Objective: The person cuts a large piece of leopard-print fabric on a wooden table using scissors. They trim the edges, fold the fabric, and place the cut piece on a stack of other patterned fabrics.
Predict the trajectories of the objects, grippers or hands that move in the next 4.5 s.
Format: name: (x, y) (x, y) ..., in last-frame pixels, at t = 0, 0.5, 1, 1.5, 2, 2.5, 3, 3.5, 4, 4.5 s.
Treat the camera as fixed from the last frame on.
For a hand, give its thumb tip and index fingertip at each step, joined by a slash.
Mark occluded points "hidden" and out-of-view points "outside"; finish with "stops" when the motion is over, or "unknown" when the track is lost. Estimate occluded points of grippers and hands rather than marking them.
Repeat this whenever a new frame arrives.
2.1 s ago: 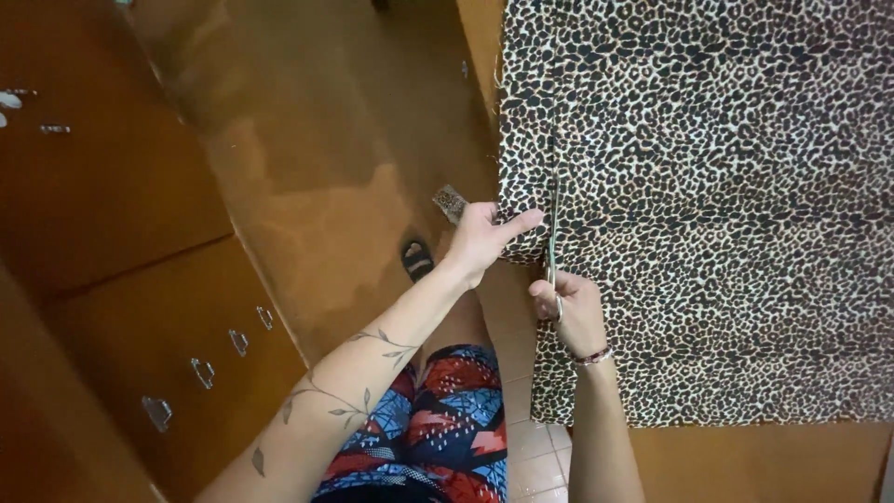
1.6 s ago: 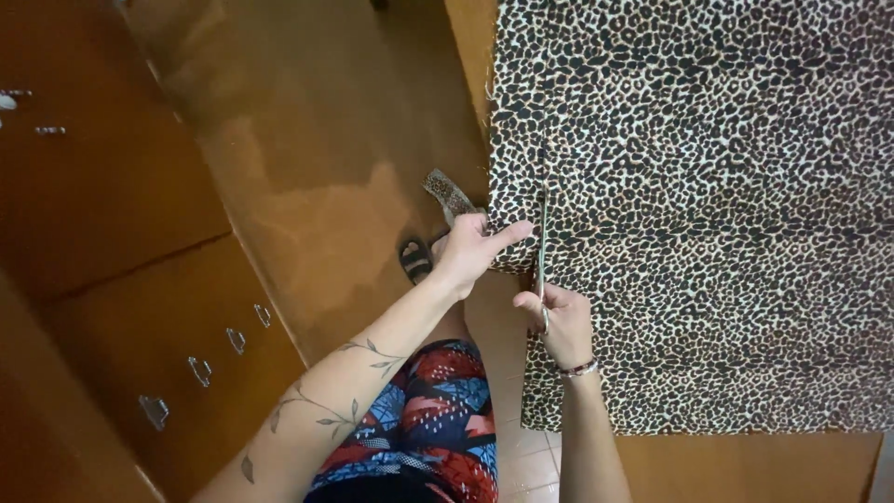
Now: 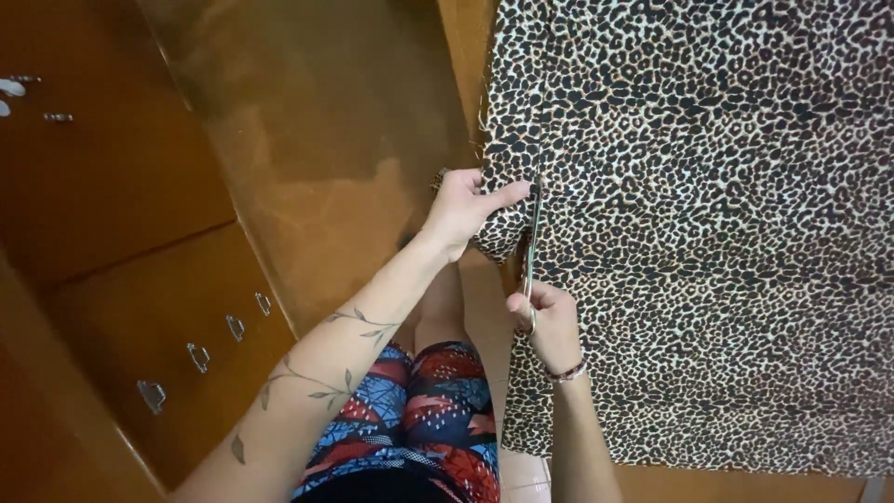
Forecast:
metal scissors: (531, 265) (534, 242) (532, 241) (539, 209) (536, 210) (539, 201) (544, 171) (540, 175) (549, 132) (546, 128)
leopard-print fabric strip: (501, 226) (502, 221) (501, 214) (503, 178) (503, 167) (512, 149) (511, 142) (510, 131) (517, 111) (518, 74)
left hand: (527, 188)/(516, 191) (528, 183)/(517, 193) (523, 186)/(510, 196) (524, 182)/(513, 186) (532, 170)/(517, 178) (528, 108)/(507, 133) (531, 102)/(493, 129) (528, 95)/(504, 121) (541, 80)/(531, 99) (540, 25)/(532, 49)
right hand: (500, 295)/(516, 316) (500, 261)/(514, 293) (497, 265)/(520, 298) (500, 235)/(519, 260) (501, 230)/(525, 265) (506, 229)/(521, 254) (510, 187)/(525, 228) (504, 194)/(526, 229) (517, 150)/(529, 189) (508, 144)/(530, 189)

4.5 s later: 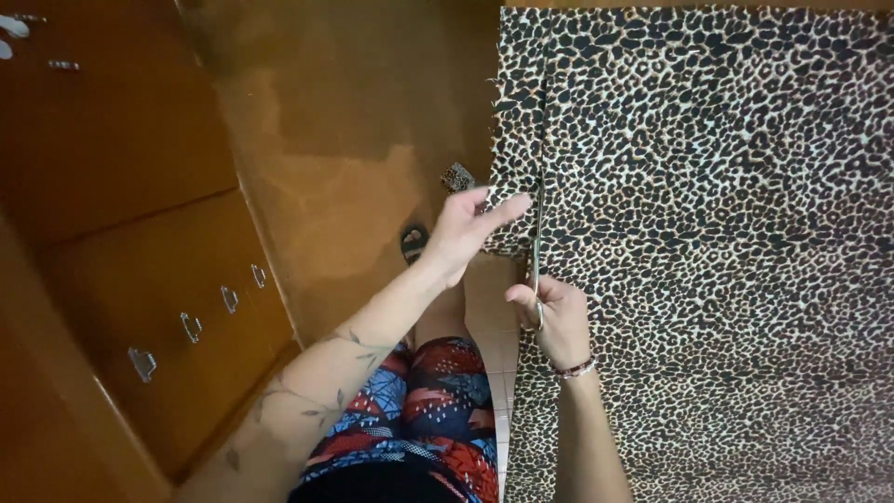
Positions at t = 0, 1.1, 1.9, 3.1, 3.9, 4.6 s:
metal scissors: (536, 265) (539, 237) (540, 238) (543, 208) (544, 197) (546, 180)
leopard-print fabric strip: (508, 232) (512, 206) (519, 157) (522, 124) (522, 118) (523, 116)
left hand: (528, 196)/(521, 204) (530, 169)/(515, 190) (591, 125)/(551, 98) (557, 65)/(537, 77) (552, 64)/(540, 71) (550, 65)/(539, 74)
right hand: (501, 284)/(522, 319) (504, 257)/(518, 286) (516, 271)/(532, 294) (511, 230)/(524, 262) (508, 228)/(524, 251) (510, 201)/(529, 239)

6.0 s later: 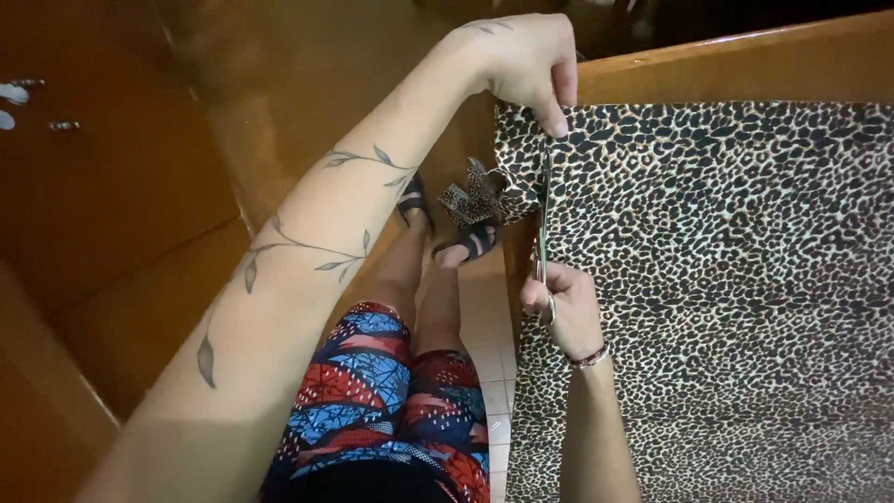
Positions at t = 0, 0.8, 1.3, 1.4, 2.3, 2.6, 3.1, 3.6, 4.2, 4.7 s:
metal scissors: (542, 249) (542, 250) (545, 222) (545, 222) (543, 224) (548, 197) (547, 198) (658, 245) (644, 250) (632, 255)
leopard-print fabric strip: (514, 175) (513, 161) (517, 156) (515, 157) (513, 154) (512, 154) (510, 151) (501, 238) (726, 462) (614, 375)
left hand: (561, 139)/(566, 108) (562, 130)/(565, 108) (562, 111)/(562, 101) (558, 107)/(560, 97) (548, 102)/(545, 95) (545, 104)/(542, 94) (540, 102)/(539, 90) (538, 203)/(540, 176) outside/(849, 405) outside
right hand: (518, 285)/(530, 306) (511, 284)/(529, 307) (524, 257)/(524, 283) (521, 257)/(529, 287) (511, 258)/(527, 284) (525, 235)/(528, 265) (513, 234)/(538, 265) (641, 288)/(680, 273) (623, 430)/(634, 383) (662, 346)/(656, 354)

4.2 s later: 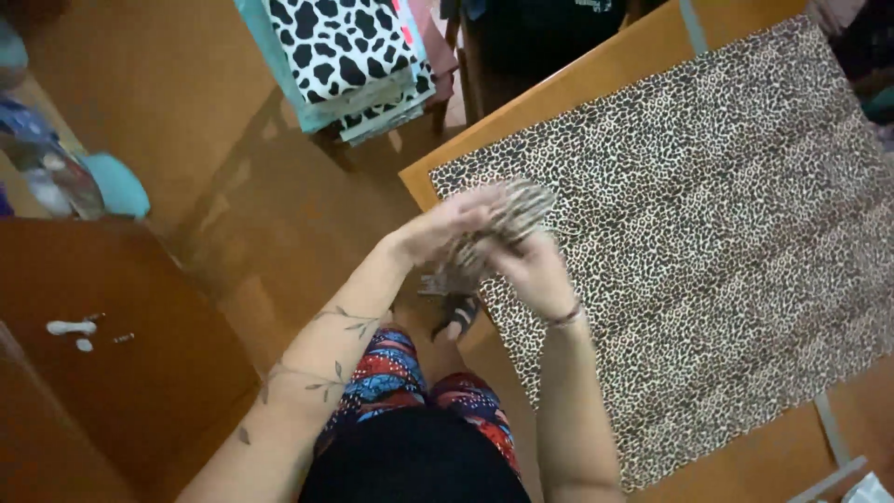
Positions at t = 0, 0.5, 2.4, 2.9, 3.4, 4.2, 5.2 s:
leopard-print fabric strip: (496, 228) (499, 245) (584, 330) (666, 373) (745, 439) (747, 429) outside
left hand: (516, 211)/(537, 193) (422, 304)/(427, 299) (575, 293)/(571, 287) (626, 348)/(610, 369) (752, 486)/(752, 479) (790, 474)/(757, 471) (679, 453)/(690, 435)
right hand: (472, 249)/(471, 232) (573, 270)/(581, 281) (723, 394)/(716, 383) (819, 468)/(825, 454) outside outside outside

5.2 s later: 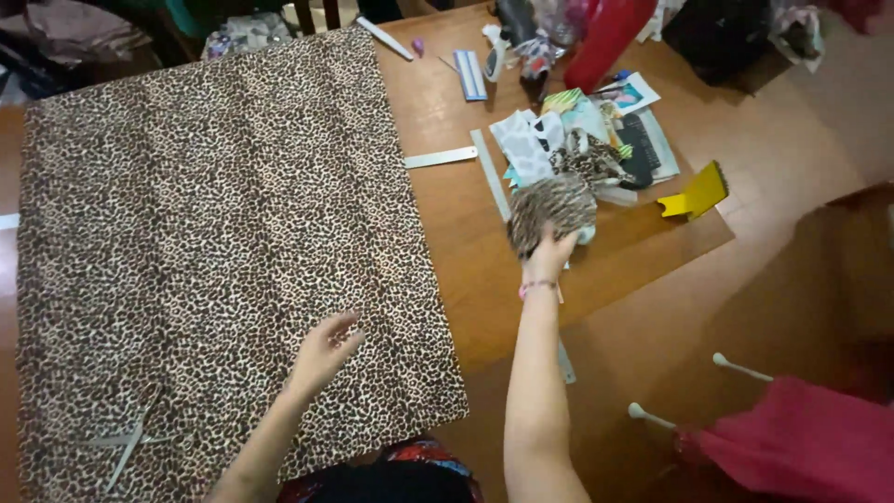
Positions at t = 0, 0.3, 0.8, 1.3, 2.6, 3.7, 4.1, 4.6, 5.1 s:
large leopard-print fabric: (223, 258) (223, 258) (234, 267) (256, 249) (262, 341) (328, 308) (330, 284) (306, 264) (298, 256)
leopard-print fabric strip: (550, 212) (594, 173) stops
left hand: (366, 338)/(361, 316) (326, 399)/(310, 371) (332, 419)/(315, 360) (294, 437)/(287, 429) (302, 449)/(315, 444) (438, 358)/(440, 364) (399, 371)/(401, 378) (355, 388)/(364, 396) (354, 388)/(359, 396)
right hand: (547, 214)/(572, 212) (533, 161)/(526, 160) (301, 328)/(305, 320) (211, 410)/(174, 378) (457, 330)/(465, 322) (444, 359)/(446, 353) (455, 347)/(458, 346) (361, 390)/(368, 382) (381, 389)/(384, 381)

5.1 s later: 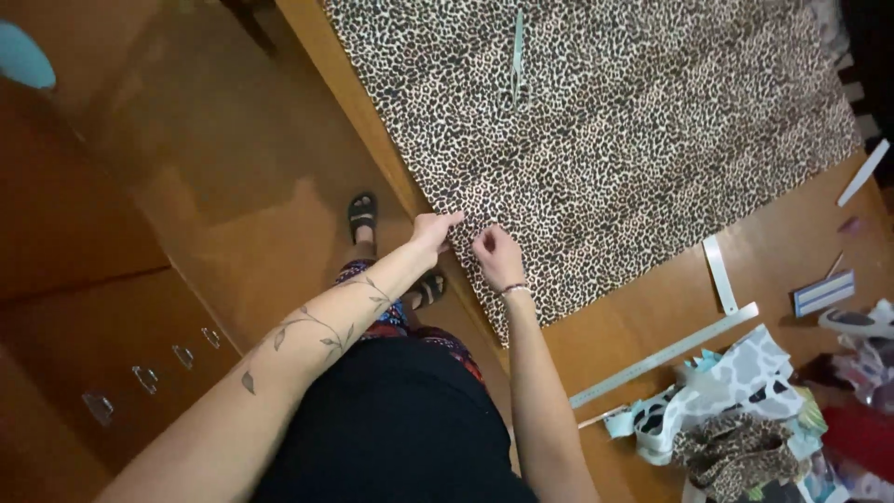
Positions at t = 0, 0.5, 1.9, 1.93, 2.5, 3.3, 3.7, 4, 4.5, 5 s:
large leopard-print fabric: (594, 126) (591, 95) (582, 45) (581, 47) (588, 22) (580, 34) (561, 59) (541, 90) (546, 113) (556, 77)
left hand: (465, 209)/(452, 215) (424, 128)/(417, 145) (387, 42)/(381, 62) (388, 41)/(382, 62) outside outside (367, 70)/(359, 73) (350, 125)/(342, 128) (411, 32)/(402, 36) (427, 26)/(417, 21)
right hand: (473, 238)/(479, 239) (447, 169)/(461, 166) (385, 48)/(402, 48) (385, 49)/(402, 49) (419, 89)/(419, 84) outside (349, 54)/(365, 62) (334, 120)/(349, 130) (398, 93)/(409, 96) (413, 32)/(423, 44)

